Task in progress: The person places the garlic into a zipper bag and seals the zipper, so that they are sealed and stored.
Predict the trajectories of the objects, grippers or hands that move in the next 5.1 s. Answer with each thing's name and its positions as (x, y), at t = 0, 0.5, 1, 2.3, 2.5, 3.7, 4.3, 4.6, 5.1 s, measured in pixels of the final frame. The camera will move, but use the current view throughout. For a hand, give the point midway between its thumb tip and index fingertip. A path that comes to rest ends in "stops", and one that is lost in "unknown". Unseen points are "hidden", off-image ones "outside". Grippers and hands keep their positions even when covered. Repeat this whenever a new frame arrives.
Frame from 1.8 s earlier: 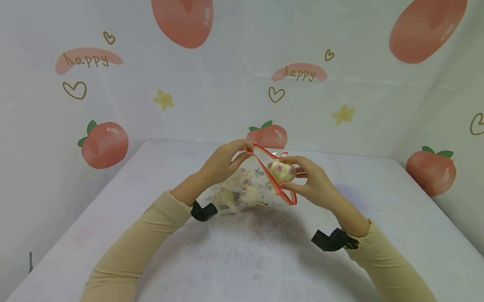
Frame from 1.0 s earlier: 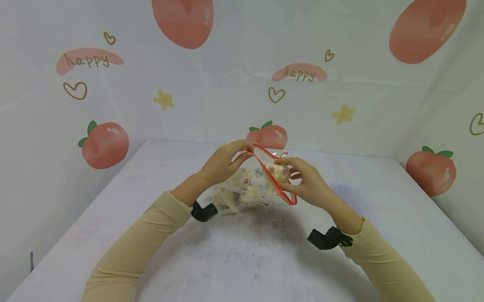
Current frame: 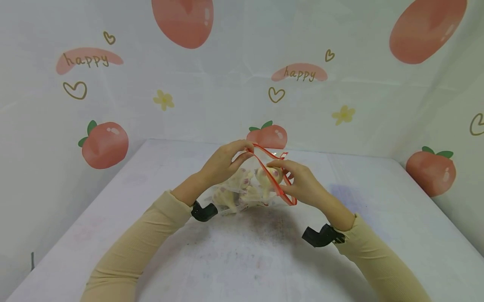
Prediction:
white garlic bulb with purple spots: (270, 176) (261, 192) (260, 192) (265, 198) (267, 199) (258, 190) (254, 193) (254, 196) (253, 197)
left hand: (251, 155) (251, 155) (251, 156) (272, 172) (283, 190) (273, 216) (254, 217) (248, 220) (238, 222)
right hand: (271, 177) (273, 178) (287, 164) (285, 166) (286, 166) (299, 170) (307, 177) (307, 180) (308, 185)

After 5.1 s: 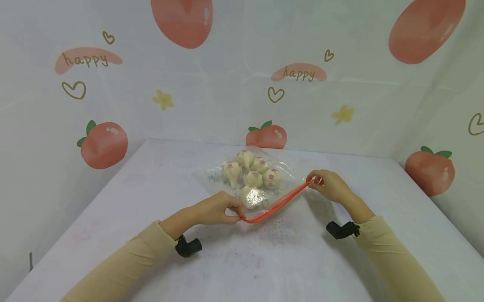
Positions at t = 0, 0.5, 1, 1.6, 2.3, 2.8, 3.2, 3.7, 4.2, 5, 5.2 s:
left hand: (238, 222) (234, 223) (232, 223) (237, 230) (259, 199) (281, 175) (298, 171) (305, 171) (304, 174) stops

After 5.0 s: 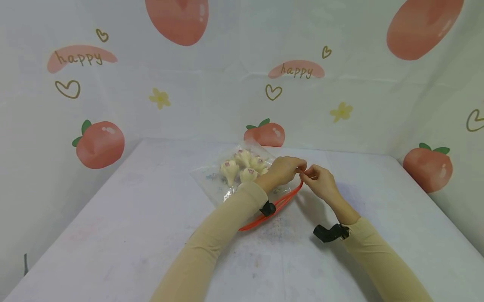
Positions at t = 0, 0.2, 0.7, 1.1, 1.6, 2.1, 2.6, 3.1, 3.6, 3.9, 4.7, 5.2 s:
left hand: (301, 173) (301, 173) (301, 173) (301, 172) (300, 169) (300, 168) (298, 166) (298, 165) (297, 163) (297, 162) stops
right hand: (302, 177) (303, 178) (302, 181) (301, 185) (300, 184) (300, 181) (299, 182) (297, 185) (294, 189) (292, 191) (287, 197) (285, 200)

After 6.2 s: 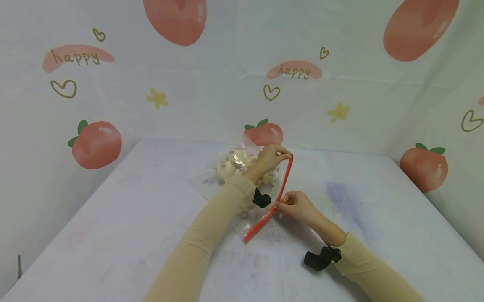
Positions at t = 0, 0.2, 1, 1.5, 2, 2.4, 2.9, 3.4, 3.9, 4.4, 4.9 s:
clear zipper bag with red seal: (244, 182) (244, 182) (243, 183) (242, 182) (243, 181) (241, 180) (241, 179) (242, 181) (253, 185) (252, 186) hidden
left hand: (292, 156) (291, 155) (290, 151) (289, 148) (287, 146) (284, 141) (282, 137) (284, 142) (263, 143) (219, 160) unknown
right hand: (277, 209) (275, 211) (269, 219) (267, 223) (264, 228) (262, 230) (262, 234) (266, 208) (279, 199) (291, 190) unknown

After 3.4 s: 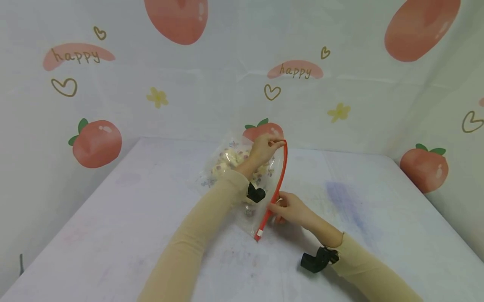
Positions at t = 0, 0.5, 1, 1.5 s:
clear zipper bag with red seal: (242, 180) (253, 185) (253, 186) hidden
left hand: (284, 142) (264, 143) (219, 159) unknown
right hand: (266, 208) (279, 199) (291, 190) unknown

